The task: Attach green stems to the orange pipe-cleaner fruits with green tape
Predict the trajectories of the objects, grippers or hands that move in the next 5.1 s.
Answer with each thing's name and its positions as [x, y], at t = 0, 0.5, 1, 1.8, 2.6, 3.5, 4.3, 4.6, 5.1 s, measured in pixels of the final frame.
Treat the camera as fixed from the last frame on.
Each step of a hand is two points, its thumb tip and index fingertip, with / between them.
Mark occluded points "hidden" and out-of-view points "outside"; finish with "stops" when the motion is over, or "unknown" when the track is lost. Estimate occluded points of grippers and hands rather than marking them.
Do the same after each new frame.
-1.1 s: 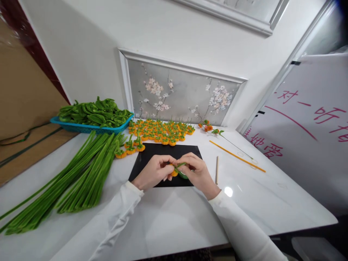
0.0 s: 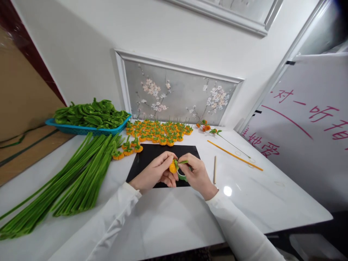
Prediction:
left hand: [175, 157]/[177, 160] [179, 167]/[176, 157] [173, 156]/[175, 159] [174, 158]/[173, 155] [175, 162]/[174, 155] [177, 167]/[177, 160] [173, 160]/[175, 160] [175, 162]/[175, 158] [173, 164]/[180, 162]

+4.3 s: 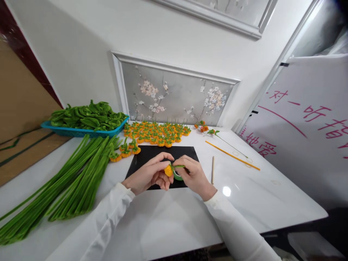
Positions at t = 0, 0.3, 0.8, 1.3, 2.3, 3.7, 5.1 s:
orange pipe-cleaner fruit with green stem: [169, 170] [168, 162] [170, 165] [166, 169] [170, 174] [165, 169] [169, 176]
left hand: [171, 162]/[173, 162] [173, 163]/[173, 159] [170, 165]/[178, 163] [177, 171]/[174, 174] [176, 167]/[174, 169] [172, 170]/[172, 172] [173, 173]/[177, 173]

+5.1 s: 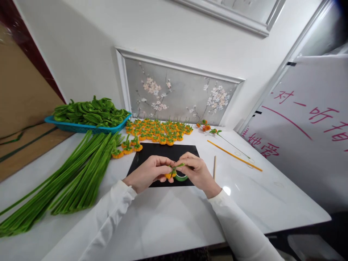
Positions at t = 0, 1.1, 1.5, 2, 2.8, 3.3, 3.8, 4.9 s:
orange pipe-cleaner fruit with green stem: [171, 174] [169, 164] [171, 171] [164, 176] [166, 179] stops
left hand: [175, 171]/[179, 171] [173, 166]/[177, 165] [174, 165]/[174, 170] [174, 178]/[167, 179] [174, 171]/[168, 179] [174, 165]/[171, 175] [174, 173]/[169, 179] [174, 170]/[171, 176]
right hand: [177, 167]/[173, 168] [178, 163]/[181, 170] [179, 165]/[177, 170] [173, 171]/[171, 176] [175, 168]/[172, 172] [177, 167]/[174, 172] [175, 168]/[171, 172] [176, 168]/[173, 171]

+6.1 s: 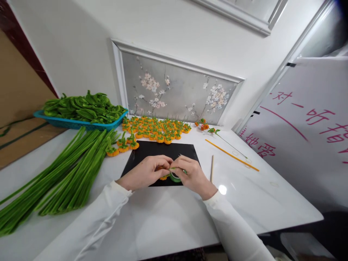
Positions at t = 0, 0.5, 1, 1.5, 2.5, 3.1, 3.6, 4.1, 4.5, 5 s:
orange pipe-cleaner fruit with green stem: [164, 176] [163, 166] [164, 179] [165, 168] [168, 173] [163, 166] stops
left hand: [170, 172]/[171, 176] [172, 167]/[172, 168] [172, 173]/[169, 178] [175, 170]/[177, 163] [173, 167]/[172, 174] [173, 166]/[170, 172] [171, 165]/[173, 173] [171, 169]/[172, 167] [167, 168]/[167, 177] [172, 169]/[176, 164]
right hand: [175, 167]/[170, 172] [175, 165]/[175, 168] [174, 168]/[168, 168] [179, 162]/[174, 166] [178, 165]/[171, 167] [176, 165]/[172, 169] [176, 165]/[171, 168] [176, 166]/[171, 171] [173, 168]/[168, 172] [177, 164]/[175, 169]

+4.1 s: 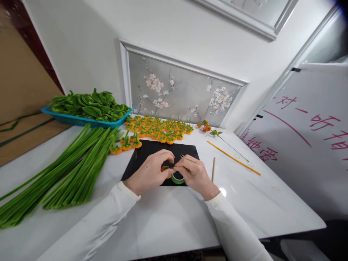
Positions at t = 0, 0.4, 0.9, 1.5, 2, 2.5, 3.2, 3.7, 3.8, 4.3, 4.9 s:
orange pipe-cleaner fruit with green stem: [165, 169] [165, 169] [167, 167] [171, 166] [166, 167] [167, 167] [168, 168] [172, 164] [171, 167] [165, 180] [163, 181]
left hand: [174, 169]/[175, 167] [170, 168]/[169, 176] [174, 168]/[179, 164] [171, 163]/[176, 171] [175, 170]/[178, 166] [168, 165]/[172, 171] [176, 172]/[179, 164] [170, 165]/[174, 164] [169, 165]/[175, 162] [172, 171]/[178, 164] [173, 172]/[175, 161]
right hand: [178, 166]/[174, 171] [175, 168]/[170, 171] [179, 164]/[177, 168] [179, 164]/[175, 169] [180, 165]/[178, 170] [177, 167]/[174, 171] [180, 164]/[180, 171] [179, 165]/[177, 172] [179, 165]/[175, 171] [177, 169]/[176, 177] [177, 169]/[173, 174]

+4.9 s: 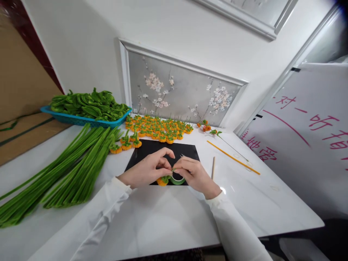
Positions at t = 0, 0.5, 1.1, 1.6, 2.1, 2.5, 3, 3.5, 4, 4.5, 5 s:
orange pipe-cleaner fruit with green stem: [163, 181] [161, 184] [158, 187] [162, 185] [160, 187] [159, 188] [161, 188] [164, 188] [172, 183] [175, 178] [172, 178]
roll of green tape: [177, 177] [177, 178] [177, 178] [177, 179] [176, 180] [176, 180] [177, 180] [176, 179] [180, 171] [179, 168] [176, 172]
left hand: [172, 172]/[174, 161] [172, 177]/[176, 164] [174, 177]/[176, 164] [172, 177]/[176, 165] [173, 177]/[177, 166] [175, 179]/[176, 165] [176, 176]/[175, 164] [175, 174]/[176, 160] [177, 167]/[177, 160] [176, 163]/[172, 158] [174, 164]/[173, 161]
right hand: [176, 169]/[173, 174] [175, 171]/[173, 177] [175, 172]/[173, 178] [174, 172]/[177, 179] [175, 172]/[176, 180] [173, 172]/[176, 180] [174, 170]/[178, 181] [181, 161]/[178, 170] [183, 154]/[179, 159] [188, 161]/[190, 160] [181, 160]/[184, 176]

